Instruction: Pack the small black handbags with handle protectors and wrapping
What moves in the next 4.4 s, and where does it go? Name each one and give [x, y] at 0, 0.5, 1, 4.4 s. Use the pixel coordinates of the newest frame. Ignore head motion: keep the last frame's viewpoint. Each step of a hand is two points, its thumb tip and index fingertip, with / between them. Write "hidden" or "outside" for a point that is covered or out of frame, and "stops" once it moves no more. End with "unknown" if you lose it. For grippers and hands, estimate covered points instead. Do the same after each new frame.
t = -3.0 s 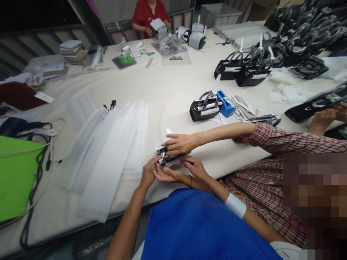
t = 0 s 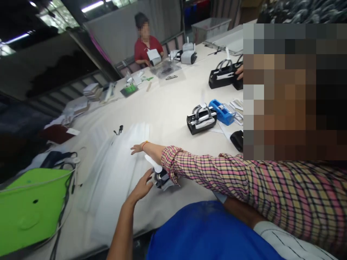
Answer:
small black handbag: [164, 178] [167, 176] [171, 176] [171, 176]
left hand: [154, 181]/[157, 168] [157, 168]/[160, 166] [161, 175]/[162, 169] [156, 195]/[150, 186]

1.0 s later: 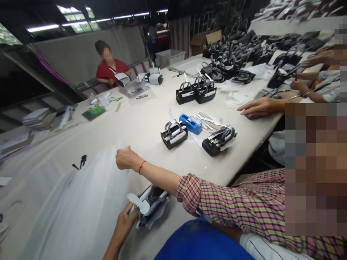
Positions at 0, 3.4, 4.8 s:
left hand: [139, 208]/[140, 199] [135, 237]/[127, 227] [114, 221]/[104, 223]

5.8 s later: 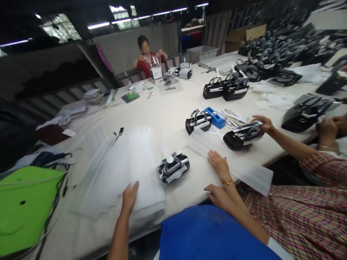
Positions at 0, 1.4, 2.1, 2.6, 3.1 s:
white foam wrapping sheet: [145, 173] [152, 182] [151, 178] hidden hidden
left hand: [138, 181]/[137, 184] [150, 190]/[147, 190] [151, 192]/[148, 191] unknown

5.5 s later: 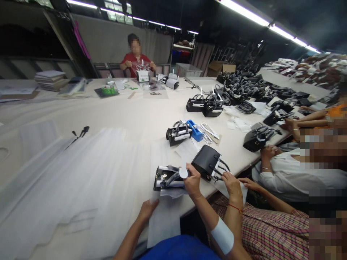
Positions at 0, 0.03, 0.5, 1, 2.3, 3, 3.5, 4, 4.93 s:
small black handbag: hidden hidden [161, 183] [161, 182] [163, 185] [189, 170] [184, 181] [178, 212] [180, 214]
white foam wrapping sheet: [164, 206] [164, 206] [164, 206] [165, 205] [173, 211] [150, 170] [153, 186] [157, 179] [153, 183]
left hand: [159, 199]/[159, 202] [159, 199]/[159, 203] [157, 199]/[158, 201] [158, 203]/[158, 203] [161, 215]/[158, 211] [148, 196]/[153, 182] [158, 212]/[162, 199] [158, 198]/[161, 185] [134, 186]/[130, 178]

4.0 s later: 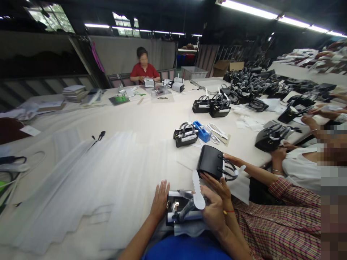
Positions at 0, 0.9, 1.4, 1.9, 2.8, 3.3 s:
small black handbag: [185, 208] [187, 210] [180, 210] [171, 194] [168, 172] [169, 172]
white foam wrapping sheet: [165, 177] [161, 181] [161, 181] [161, 181] [161, 181] [159, 204]
left hand: [167, 197]/[170, 184] [145, 184]/[141, 177] [117, 184]/[111, 184] unknown
right hand: [197, 197]/[196, 198] [201, 208]/[197, 203] [195, 205]/[193, 204] [180, 186]/[182, 191] [174, 175]/[176, 164] [171, 216]/[175, 215]

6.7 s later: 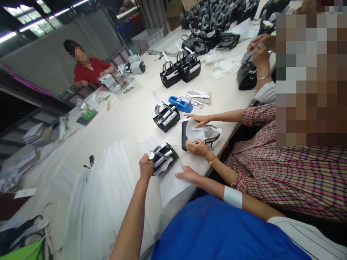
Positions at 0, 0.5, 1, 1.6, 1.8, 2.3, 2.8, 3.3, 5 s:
small black handbag: [164, 159] [162, 159] [161, 159] [160, 158] [158, 161] [157, 162] [157, 162] [156, 160] [161, 164]
white foam wrapping sheet: [172, 182] [164, 170] [158, 167] [157, 168] [156, 170] [154, 170] [160, 173] [156, 170] [161, 173]
right hand: [175, 175]/[175, 175] [165, 161]/[167, 162] [163, 163]/[166, 159] [158, 159]/[164, 154] [157, 159]/[162, 153] [160, 159]/[160, 157] [161, 161]/[162, 159] [160, 159]/[161, 157] [168, 160]/[169, 161]

